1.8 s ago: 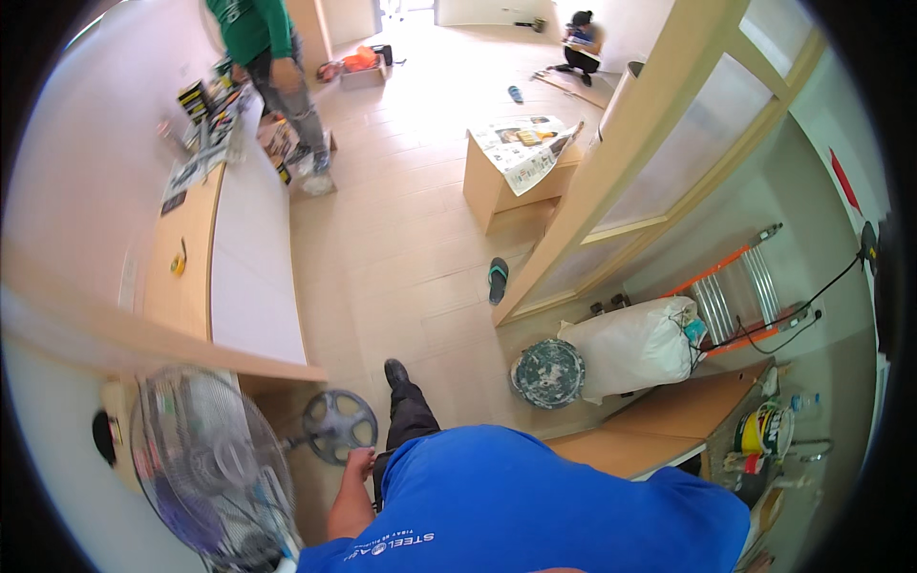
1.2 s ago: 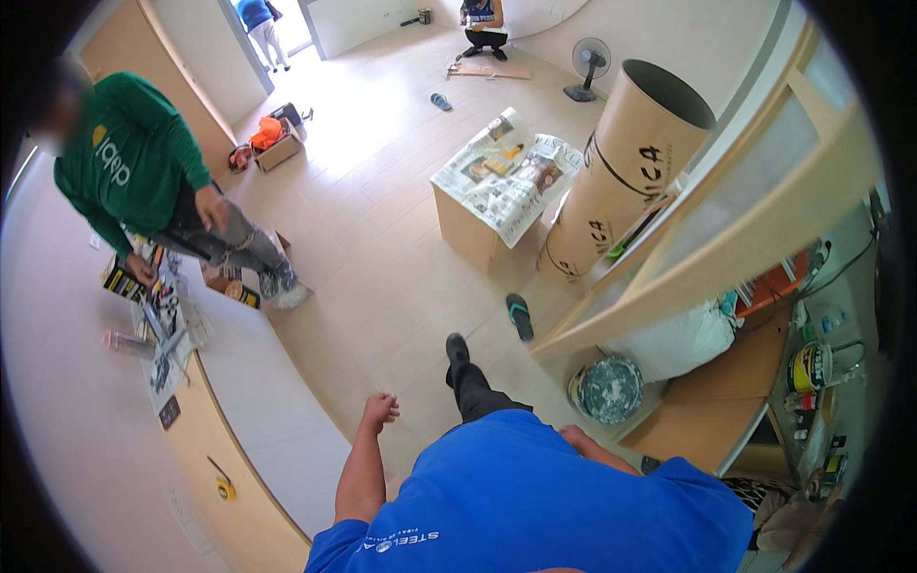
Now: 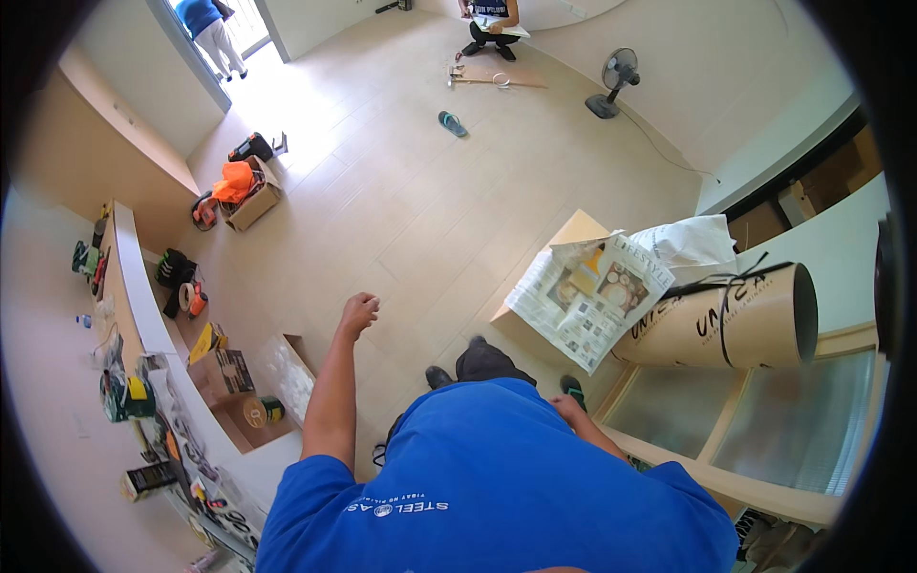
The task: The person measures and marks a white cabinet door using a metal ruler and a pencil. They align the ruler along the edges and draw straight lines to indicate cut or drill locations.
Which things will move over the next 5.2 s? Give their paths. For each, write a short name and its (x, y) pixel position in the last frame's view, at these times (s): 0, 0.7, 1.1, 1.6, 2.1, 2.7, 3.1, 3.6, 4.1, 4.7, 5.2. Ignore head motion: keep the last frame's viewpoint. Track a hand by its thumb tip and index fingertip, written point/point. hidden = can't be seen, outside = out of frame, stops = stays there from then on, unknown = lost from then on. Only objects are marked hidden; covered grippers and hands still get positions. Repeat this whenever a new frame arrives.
left hand: (374, 304)/(376, 308) (345, 317)/(347, 322) (343, 274)/(342, 279) (359, 159)/(358, 162) (414, 228)/(412, 228) (451, 293)/(450, 288) (522, 360)/(520, 354) (576, 439)/(575, 434) (616, 465)/(612, 461) (674, 527)/(673, 526) (675, 572)/(672, 571)
right hand: (544, 404)/(545, 407) (499, 243)/(501, 246) (493, 229)/(494, 234) (443, 270)/(449, 276) (361, 365)/(356, 367) (331, 369)/(334, 373) (362, 420)/(362, 418) (430, 467)/(426, 464) (527, 559)/(522, 557) (581, 570)/(580, 568) outside

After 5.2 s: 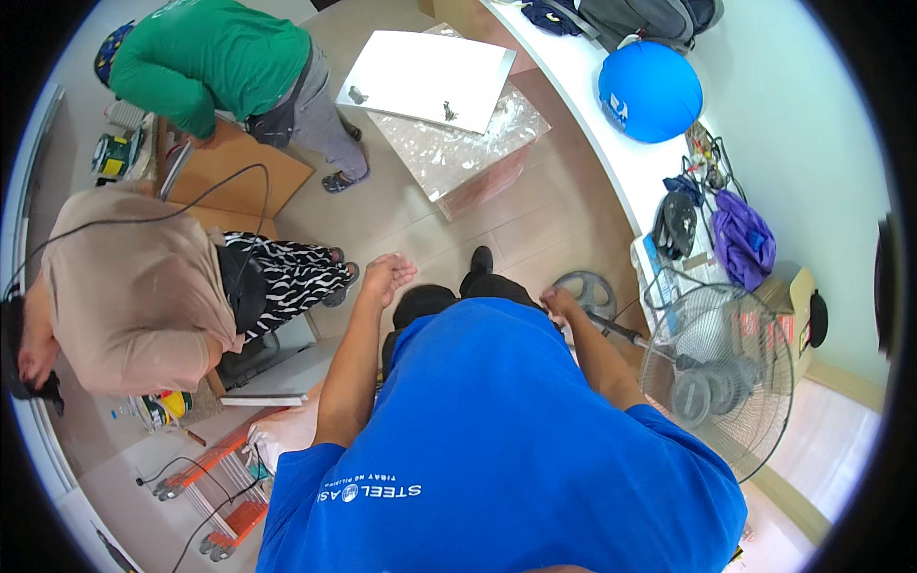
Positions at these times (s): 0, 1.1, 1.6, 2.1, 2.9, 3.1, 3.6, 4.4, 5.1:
white cabinet door with hinges: (427, 80) (407, 81) (410, 66) (411, 42) (411, 73) (417, 85) (421, 90) (422, 96) (422, 109)
left hand: (389, 258)/(394, 260) (420, 135)/(439, 151) (404, 118)/(419, 124) (364, 81)/(376, 82) (418, 129)/(430, 135) (446, 138)/(458, 145) (466, 134)/(477, 145) (345, 134)/(339, 143) (346, 156)/(344, 166)
right hand: (532, 298)/(535, 303) (513, 209)/(516, 213) (493, 132)/(500, 117) (477, 129)/(476, 121) (539, 160)/(538, 159) (542, 140)/(544, 138) (530, 117)/(533, 116) (501, 145)/(511, 142) (503, 153)/(528, 141)

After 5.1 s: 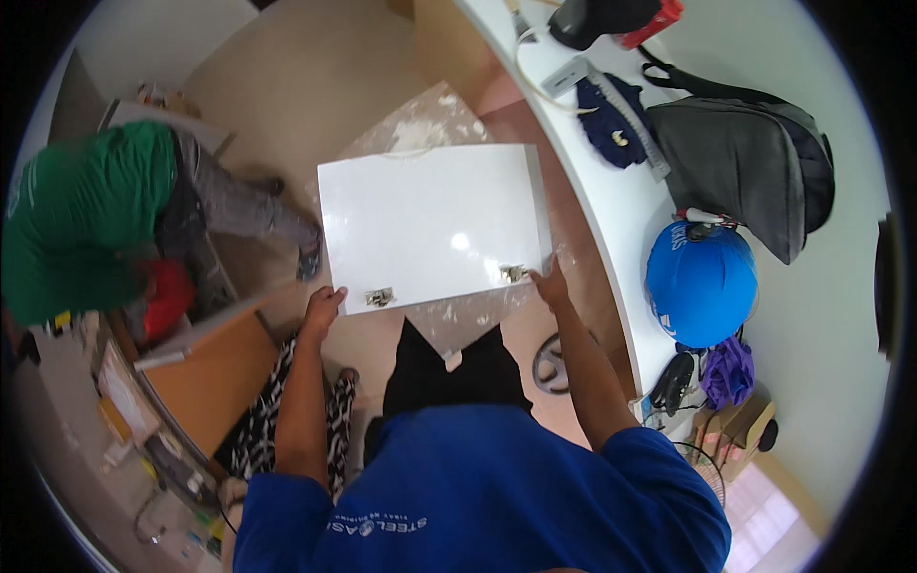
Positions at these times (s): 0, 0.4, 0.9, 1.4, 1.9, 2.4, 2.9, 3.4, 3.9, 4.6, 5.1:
white cabinet door with hinges: (434, 226) (446, 247) (450, 244) (448, 243) stops
L-shaped metal ruler: (613, 97) (613, 97) (613, 97) (606, 90) (610, 88) (591, 115) (577, 138) (577, 138) (589, 131) (472, 238) (397, 344)
yellow pencil: outside outside outside outside outside outside outside hidden hidden (411, 378) (407, 389)
left hand: (343, 291)/(342, 299) (383, 330)/(382, 339) (400, 329)/(395, 321) (390, 336)/(387, 337) (381, 335)/(369, 328) (402, 160)/(402, 155) outside outside unknown
right hand: (526, 272)/(553, 251) (544, 264)/(565, 242) (550, 259)/(566, 242) (598, 96)/(613, 83) (604, 93)/(611, 87) (596, 128)/(599, 123) (579, 154)/(584, 130) (574, 151)/(580, 127) (589, 139)/(586, 119) (510, 215)/(496, 215) (402, 344)/(400, 340)

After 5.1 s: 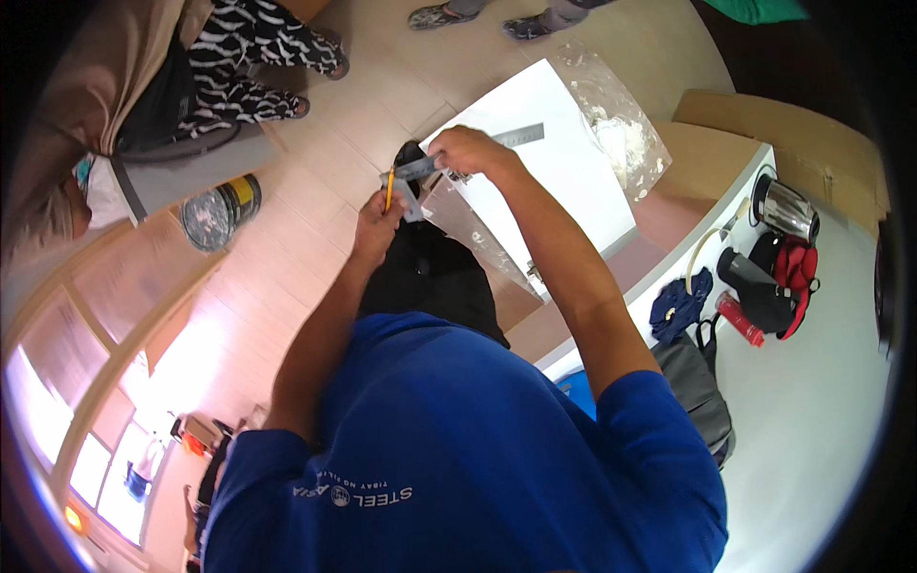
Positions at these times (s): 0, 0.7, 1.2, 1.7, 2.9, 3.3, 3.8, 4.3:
L-shaped metal ruler: (444, 159) (544, 194) (505, 198) (430, 158) (455, 137) (450, 139) (446, 131) (445, 133)
yellow pencil: (390, 188) (486, 202) (425, 131) (381, 183) (403, 175) (404, 172) (398, 170) (399, 167)
left hand: (402, 200)/(400, 196) (480, 222)/(473, 207) (427, 159)/(413, 130) (401, 195)/(398, 193) (426, 170)/(424, 179) (422, 169)/(421, 172) stops
right hand: (440, 165)/(439, 160) (549, 192)/(552, 185) (512, 191)/(508, 177) (447, 161)/(430, 153) (462, 139)/(491, 100) (457, 137)/(497, 101) (448, 141)/(490, 100) (449, 140)/(493, 99)

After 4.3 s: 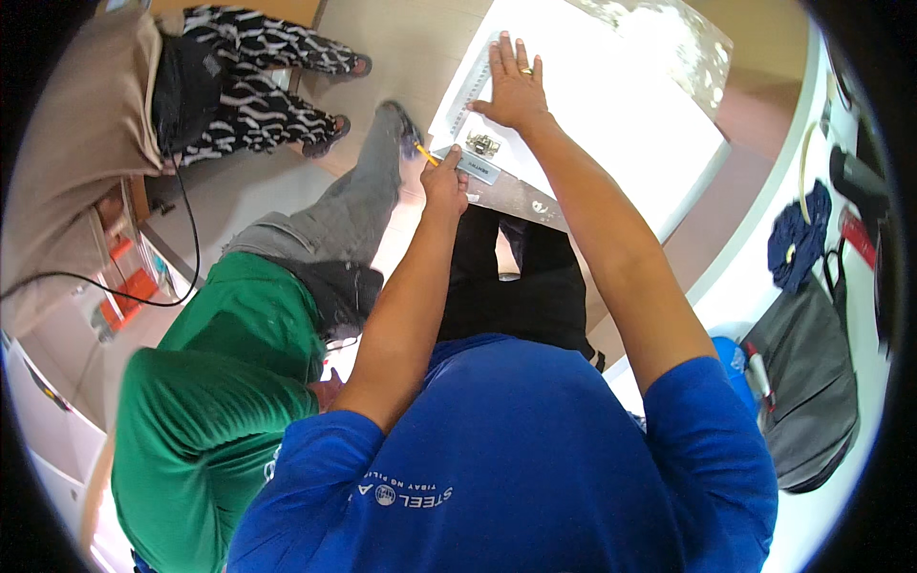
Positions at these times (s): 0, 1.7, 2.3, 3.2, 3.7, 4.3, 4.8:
yellow pencil: (426, 153) (430, 159) (431, 155) (433, 156) (434, 155) (418, 177) (438, 159)
left hand: (457, 147)/(452, 150) (455, 145)/(455, 155) (456, 140)/(457, 149) (460, 142)/(459, 151) (459, 141)/(459, 150) (439, 171)/(444, 174) (457, 152)/(459, 156)

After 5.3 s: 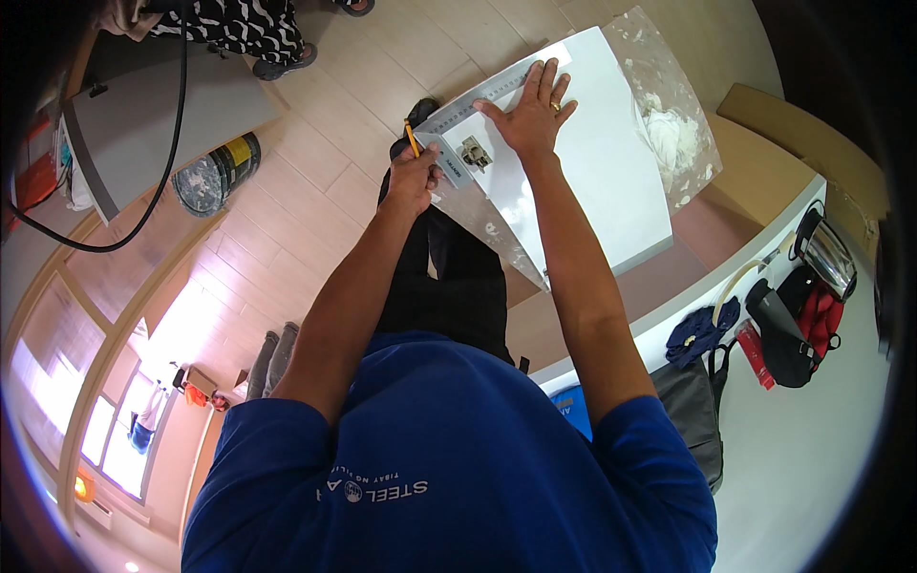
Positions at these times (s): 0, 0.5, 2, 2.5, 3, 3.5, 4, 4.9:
yellow pencil: (411, 139) (413, 137) (412, 137) (413, 138) (372, 125) (510, 38) (529, 38) hidden
left hand: (438, 143)/(436, 145) (437, 141)/(436, 146) (436, 139)/(436, 141) (438, 140)/(436, 143) (382, 131)/(393, 136) (522, 41)/(519, 39) (538, 42)/(540, 36) (364, 151)/(356, 155)

